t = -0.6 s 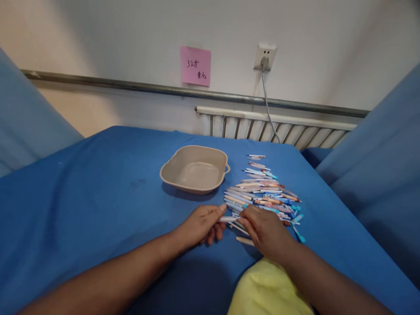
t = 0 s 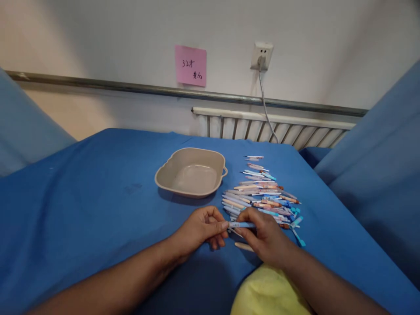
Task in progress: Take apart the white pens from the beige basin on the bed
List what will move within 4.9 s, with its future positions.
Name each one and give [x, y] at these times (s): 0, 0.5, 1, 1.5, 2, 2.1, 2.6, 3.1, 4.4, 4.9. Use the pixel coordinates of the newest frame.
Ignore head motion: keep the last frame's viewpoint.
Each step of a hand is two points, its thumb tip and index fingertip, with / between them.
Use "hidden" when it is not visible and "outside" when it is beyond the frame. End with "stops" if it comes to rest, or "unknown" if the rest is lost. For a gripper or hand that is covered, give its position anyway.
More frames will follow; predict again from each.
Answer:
white pen with blue end: [236, 225] [245, 226] [245, 220] [243, 227] [242, 225] [241, 224] [246, 215] [251, 211] [251, 212] [245, 217]
left hand: [232, 223]/[224, 225] [240, 237]/[240, 247] [242, 232]/[244, 242] [242, 230]/[244, 247] [241, 229]/[243, 244] [241, 229]/[244, 239] [241, 226]/[242, 230] [237, 225]/[238, 226] [234, 225]/[241, 227] [234, 222]/[237, 224]
right hand: [238, 230]/[239, 228] [237, 232]/[240, 233] [242, 221]/[242, 222] [242, 221]/[243, 222] [245, 215]/[240, 217] [244, 217]/[241, 219] [242, 217]/[244, 220] [255, 204]/[253, 208] [268, 198]/[264, 203] [253, 207]/[253, 209]

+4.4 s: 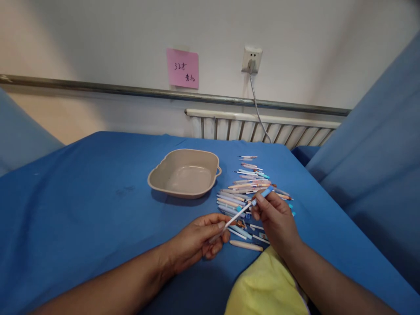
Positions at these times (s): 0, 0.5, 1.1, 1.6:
white pen with blue end: [244, 210] [238, 215] [232, 225] [240, 211]
left hand: [227, 223]/[234, 225] [227, 221]/[231, 223] [230, 229]/[233, 230] [227, 220]/[225, 228]
right hand: [259, 196]/[257, 200] [245, 205]/[246, 208] [234, 218]/[237, 223] [246, 207]/[245, 209]

